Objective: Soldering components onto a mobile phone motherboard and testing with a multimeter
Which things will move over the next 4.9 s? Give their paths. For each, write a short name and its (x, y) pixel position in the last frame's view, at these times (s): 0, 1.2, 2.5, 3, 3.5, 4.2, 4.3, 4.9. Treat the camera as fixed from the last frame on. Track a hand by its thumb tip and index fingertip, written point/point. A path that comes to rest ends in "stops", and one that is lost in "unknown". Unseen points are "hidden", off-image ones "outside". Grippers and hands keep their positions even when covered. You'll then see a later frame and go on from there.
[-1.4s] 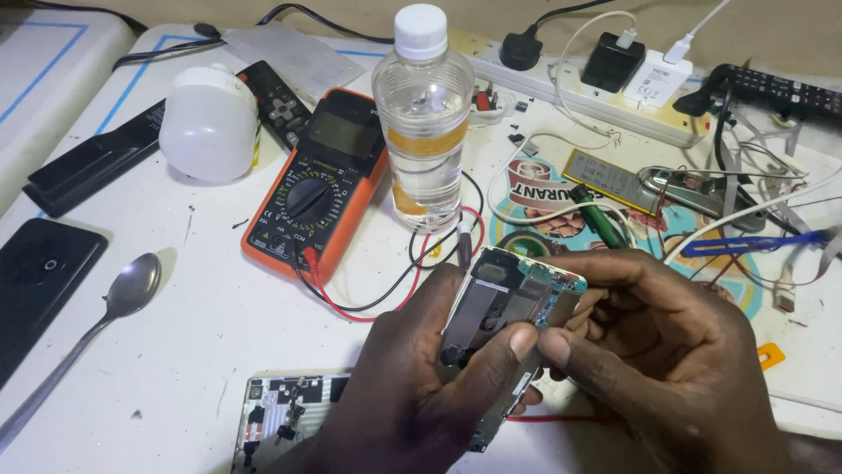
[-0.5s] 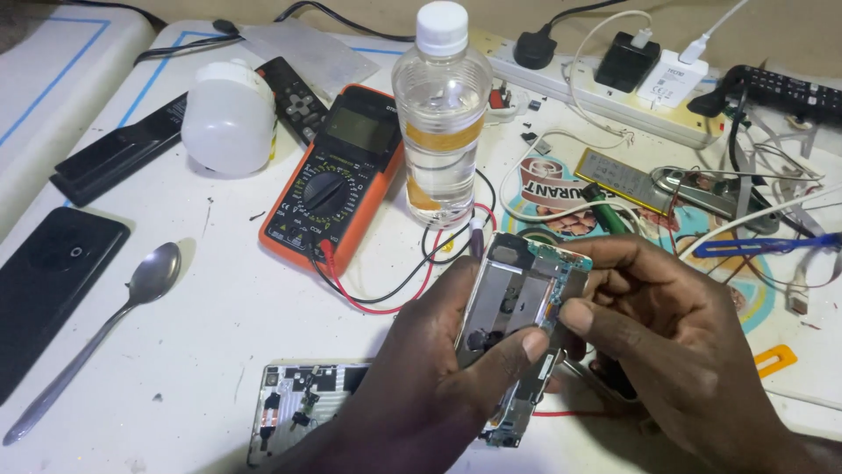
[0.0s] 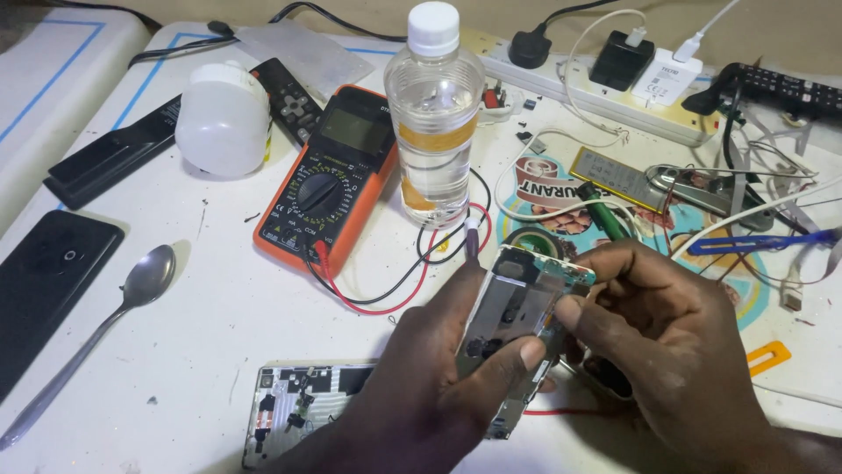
opened phone chassis with motherboard: (517, 336) (497, 340) (468, 328) (470, 323) (471, 329) (473, 328) (474, 329) (476, 319)
red multimeter probe: hidden hidden (713, 293) (695, 354) (621, 349) (622, 346) (622, 347) (635, 336)
left hand: (535, 339)/(541, 302) (533, 331)/(527, 286) (515, 299)/(503, 260) (506, 298)/(509, 229) (504, 293)/(509, 228) (506, 293)/(519, 246) (506, 295)/(521, 251) (506, 301)/(516, 275)
right hand: (569, 305)/(579, 290) (560, 313)/(559, 298) (731, 274)/(706, 255) (616, 328)/(586, 279) (568, 338)/(570, 316) (564, 333)/(581, 306) (567, 333)/(583, 307) (580, 339)/(597, 317)

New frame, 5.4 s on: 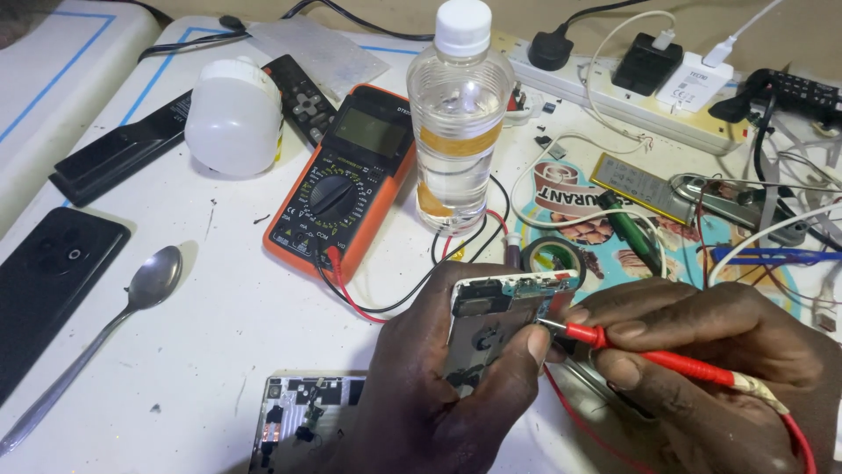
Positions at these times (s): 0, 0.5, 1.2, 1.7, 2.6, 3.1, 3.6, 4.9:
opened phone chassis with motherboard: (500, 342) (493, 344) (498, 345) (492, 347) (502, 358) (503, 357) (508, 364) (535, 371)
red multimeter probe: (664, 359) (655, 360) (654, 359) (654, 365) (674, 382) (672, 382) (691, 397) (656, 376)
left hand: (537, 337)/(544, 286) (531, 348)/(518, 301) (532, 353)/(532, 307) (525, 351)/(532, 321) (538, 365)/(541, 326) (538, 367)/(534, 326) (544, 365)/(543, 328) (573, 386)/(585, 304)
right hand: (610, 369)/(628, 342) (608, 373)/(632, 340) (608, 373)/(626, 343) (602, 373)/(622, 347) (623, 385)/(638, 360) (621, 385)/(639, 362) (647, 404)/(658, 371) (569, 377)/(578, 320)

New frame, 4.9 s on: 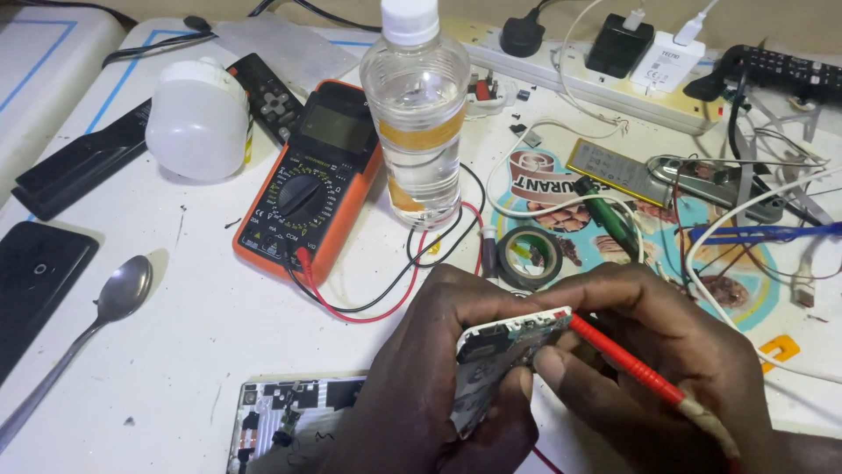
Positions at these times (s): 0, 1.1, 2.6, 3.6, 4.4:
opened phone chassis with motherboard: (500, 362) (468, 356) (513, 384) (517, 392) (520, 389)
red multimeter probe: (625, 359) (607, 331) (696, 336) (673, 377) (664, 371)
left hand: (525, 376)/(540, 292) (506, 327)/(477, 284) (526, 330)/(531, 256) (522, 345)/(533, 304) (487, 337)/(537, 304)
right hand: (540, 366)/(548, 308) (539, 342)/(533, 296) (572, 336)/(596, 285) (576, 342)/(583, 317) (565, 333)/(575, 315)

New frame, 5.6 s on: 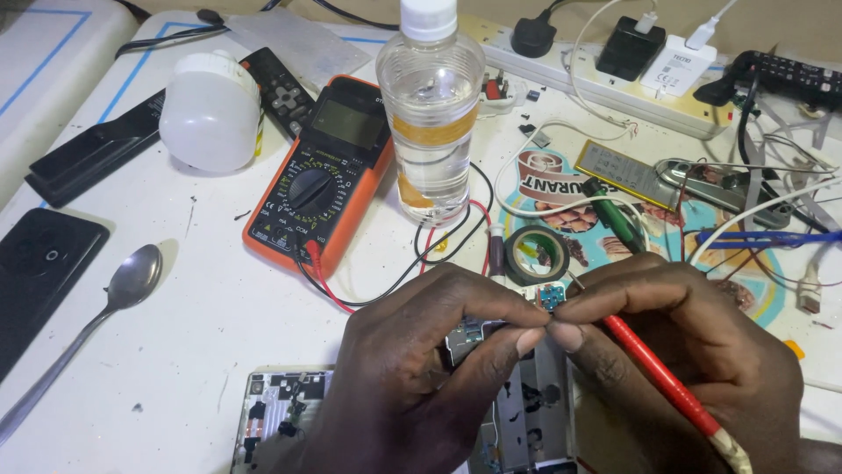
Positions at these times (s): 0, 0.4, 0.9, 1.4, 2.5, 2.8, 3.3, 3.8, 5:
opened phone chassis with motherboard: (526, 382) (527, 379) (528, 375) (533, 376) (533, 360) (535, 360) (538, 362) (540, 362) (529, 376)
red multimeter probe: (654, 369) (667, 350) (644, 353) (666, 365) (682, 382) (683, 383) (687, 384) (688, 385) (658, 355)
left hand: (532, 332)/(542, 320) (521, 331)/(537, 312) (525, 326)/(532, 319) (551, 338)/(562, 346) (563, 365)/(562, 342) (566, 361)/(570, 340) (561, 364)/(571, 345) (567, 371)/(581, 356) (535, 344)/(536, 286)
right hand: (557, 339)/(575, 313) (562, 334)/(578, 298) (549, 323)/(556, 296) (558, 333)/(569, 303) (563, 361)/(578, 328) (567, 362)/(578, 333) (568, 363)/(581, 333) (571, 366)/(577, 335) (559, 347)/(565, 311)

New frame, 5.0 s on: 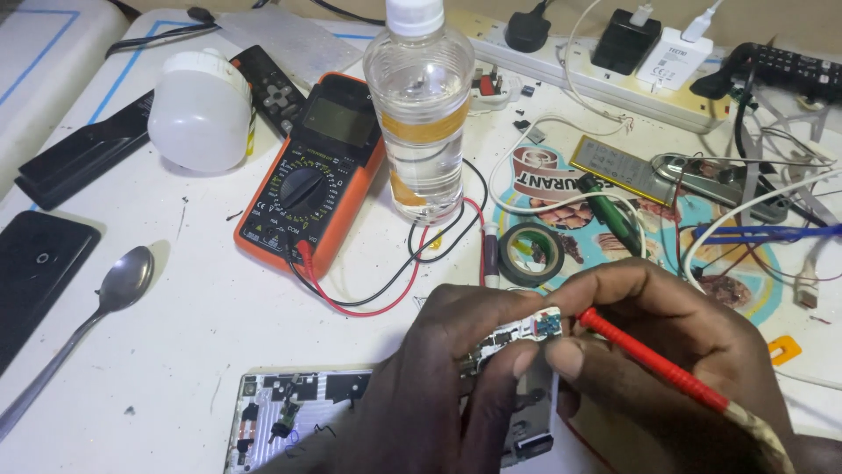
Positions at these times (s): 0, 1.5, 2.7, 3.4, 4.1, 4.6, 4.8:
opened phone chassis with motherboard: (520, 382) (415, 268) (468, 216) (526, 289) (531, 281) stops
red multimeter probe: (651, 358) (650, 377) stops
small black phone component: hidden hidden hidden (638, 171) (594, 223) (594, 228) (599, 231)
silver phone panel with black patches: (297, 421) (333, 472) (319, 466) (312, 366) stops
left hand: (522, 352)/(525, 291) (408, 204)/(388, 148) (422, 102)/(455, 60) (532, 214)/(579, 206) (570, 220)/(582, 226) (560, 214)/(564, 231) (562, 217)/(567, 235)
right hand: (552, 350)/(559, 314) (439, 429)/(442, 412) (427, 368)/(401, 327) (671, 196)/(655, 160) (609, 252)/(603, 216) (643, 245)/(609, 204) (610, 268)/(622, 202)

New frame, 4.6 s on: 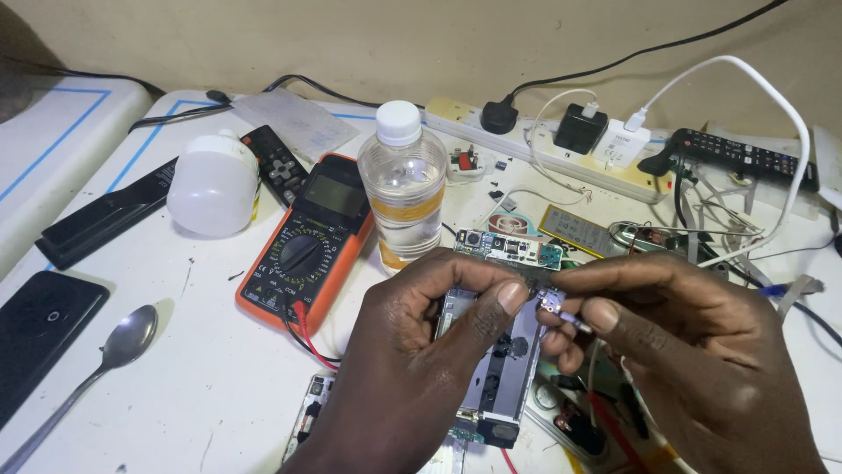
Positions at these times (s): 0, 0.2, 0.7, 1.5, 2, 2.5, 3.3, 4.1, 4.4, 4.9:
opened phone chassis with motherboard: (497, 342) (499, 342) (507, 344) (521, 365) (529, 374) (528, 370) (524, 374) (518, 361) stops
small black phone component: (550, 298) (553, 301) (564, 311) (589, 281) (570, 296) (628, 258) (632, 260) (614, 278) (614, 281) (611, 287)
left hand: (518, 289)/(524, 301) (519, 292)/(527, 305) (526, 305)/(537, 313) (533, 354)/(525, 246) (537, 366)/(542, 263) (531, 361)/(530, 251) (532, 359)/(529, 262) (521, 343)/(519, 249) (520, 343)/(520, 254) (525, 346)/(522, 255)
right hand: (592, 311)/(565, 274) (566, 331)/(573, 275) (564, 329)/(578, 287) (612, 301)/(613, 284) (590, 304)/(591, 301) (653, 267)/(649, 228) (667, 269)/(663, 250) (641, 303)/(657, 276) (642, 310)/(657, 277) (642, 305)/(655, 265)

